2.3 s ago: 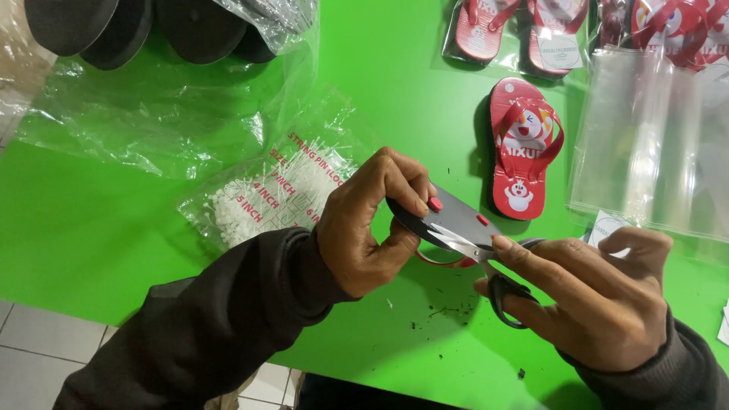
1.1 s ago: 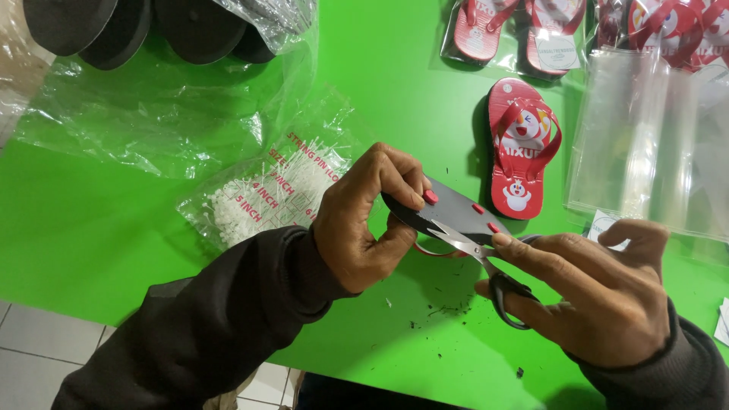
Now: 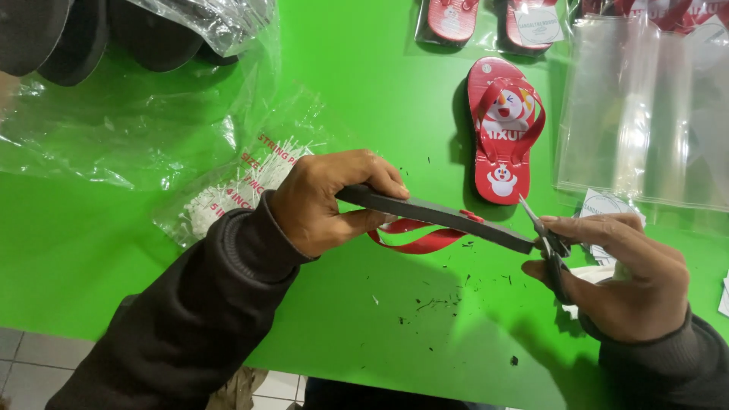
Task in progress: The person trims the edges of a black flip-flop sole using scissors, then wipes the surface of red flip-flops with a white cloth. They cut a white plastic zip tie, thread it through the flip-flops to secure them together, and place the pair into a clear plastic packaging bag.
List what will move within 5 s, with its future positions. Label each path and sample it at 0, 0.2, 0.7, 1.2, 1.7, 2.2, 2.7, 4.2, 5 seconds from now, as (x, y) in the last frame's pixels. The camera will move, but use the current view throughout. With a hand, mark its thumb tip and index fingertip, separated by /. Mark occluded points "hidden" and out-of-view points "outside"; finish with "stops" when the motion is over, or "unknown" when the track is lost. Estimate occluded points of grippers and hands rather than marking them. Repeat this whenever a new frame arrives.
black-soled flip-flop with red strap: (435, 216) (420, 216) (417, 217) (415, 217) stops
black-handled scissors: (550, 247) (535, 253) (519, 264) (513, 264) (503, 262) (495, 259) (494, 258) (486, 250) (482, 251)
left hand: (395, 212)/(398, 197) (375, 214)/(382, 199) (373, 215)/(375, 201) (372, 214)/(377, 201) (373, 212)/(379, 202) (381, 213)/(381, 202) (372, 215)/(380, 203) (379, 213)/(373, 199) (375, 211)/(375, 200)
right hand: (526, 274)/(550, 227) (525, 289)/(539, 237) (526, 279)/(524, 250) (521, 282)/(519, 252) (507, 281)/(506, 250) (497, 282)/(497, 246) (495, 278)/(496, 247) (493, 269)/(489, 235) (499, 273)/(484, 237)

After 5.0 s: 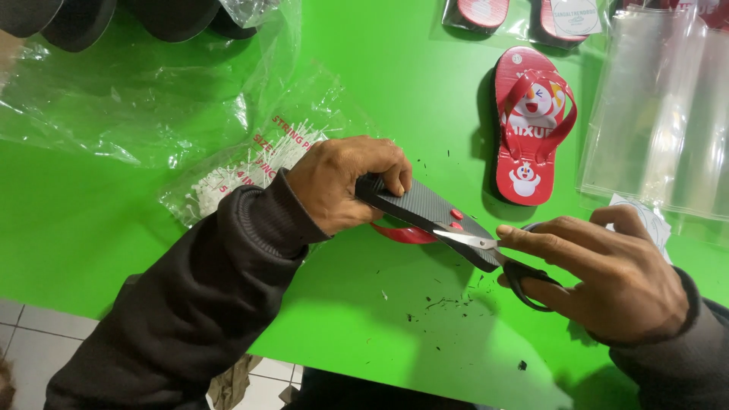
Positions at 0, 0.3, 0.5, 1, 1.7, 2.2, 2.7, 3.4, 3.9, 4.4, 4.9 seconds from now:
black-handled scissors: (499, 252) (505, 250) (504, 245) (493, 244) (493, 243) (494, 243) (498, 238) (492, 232) stops
left hand: (391, 203)/(392, 192) (388, 202)/(392, 191) (383, 201)/(393, 189) (386, 200)/(392, 188) (386, 200)/(390, 189) (385, 200)/(391, 189) (379, 198)/(392, 191) (375, 196)/(391, 189) (381, 197)/(390, 189) stops
right hand: (514, 276)/(503, 237) (538, 292)/(509, 230) (534, 279)/(510, 232) (510, 270)/(498, 229) (511, 267)/(500, 229) (510, 271)/(497, 228) (523, 265)/(502, 219) (515, 248)/(497, 215) (510, 250)/(495, 217) (516, 254)/(498, 216) (510, 246)/(495, 214)

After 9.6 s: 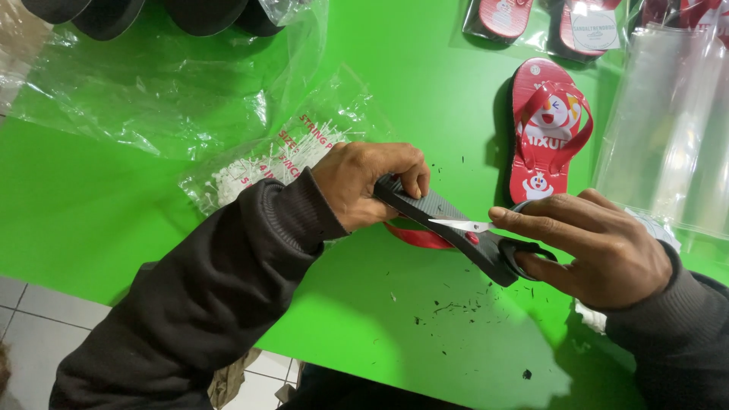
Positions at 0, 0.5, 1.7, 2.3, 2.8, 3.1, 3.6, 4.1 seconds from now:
black-soled flip-flop with red strap: (443, 223) (443, 223) (458, 208) (493, 233) (463, 218) (462, 216) (458, 205) (465, 207)
black-handled scissors: (496, 231) (498, 232) (603, 285) (573, 287) (553, 282) (538, 285) (534, 286) (533, 288)
left hand: (405, 203)/(409, 194) (405, 203)/(410, 194) (411, 195)/(408, 182) (472, 246)/(454, 202) (447, 210)/(456, 204) (458, 226)/(480, 216) (463, 234)/(481, 238) (464, 233)/(482, 239)
right hand: (516, 252)/(500, 216) (520, 257)/(502, 218) (547, 282)/(596, 255) (533, 275)/(568, 255) (517, 292)/(551, 248) (528, 276)/(535, 255) (565, 272)/(530, 254) (566, 282)/(529, 254)

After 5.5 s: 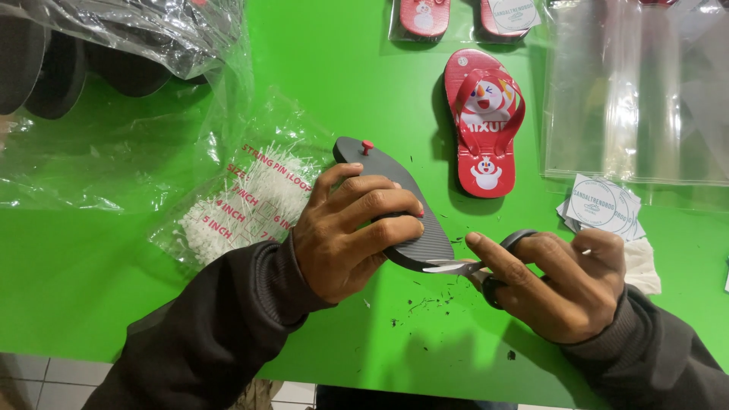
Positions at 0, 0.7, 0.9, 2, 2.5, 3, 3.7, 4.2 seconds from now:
black-soled flip-flop with red strap: (395, 205) (391, 205) (391, 205) (386, 204) (383, 203) (377, 201) (366, 200) (370, 206)
left hand: (401, 231)/(418, 231) (401, 230)/(418, 234) (403, 231)/(419, 235) (404, 222)/(419, 234) (397, 220)/(417, 235) (400, 219)/(418, 232) (416, 232)/(414, 217) (424, 244)/(418, 224)
right hand: (482, 263)/(474, 236) (476, 266)/(470, 236) (474, 269)/(470, 238) (472, 266)/(472, 242) (464, 263)/(469, 240) (463, 261)/(475, 242) (465, 258)/(485, 239) (453, 266)/(475, 240)

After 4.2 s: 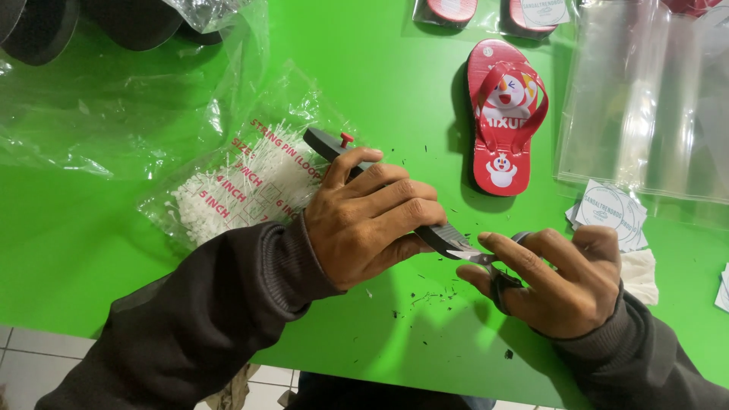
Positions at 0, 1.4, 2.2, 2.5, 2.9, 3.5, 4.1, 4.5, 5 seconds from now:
black-soled flip-flop with red strap: (388, 194) (391, 198) (375, 189) (376, 183) (379, 194) (381, 196) (373, 196) (372, 196) (367, 194)
left hand: (444, 239)/(438, 217) (449, 245)/(443, 220) (429, 216)/(425, 197) (414, 208)/(412, 187) (431, 214)/(420, 198) (431, 215)/(420, 199) (429, 209)/(413, 206) (429, 209)/(412, 204) (423, 196)/(411, 205)
right hand: (460, 263)/(488, 238) (457, 260)/(491, 237) (465, 256)/(498, 248) (466, 254)/(498, 247) (457, 272)/(492, 247) (459, 267)/(495, 250) (458, 275)/(488, 248) (463, 271)/(490, 248) (468, 263)/(496, 249)

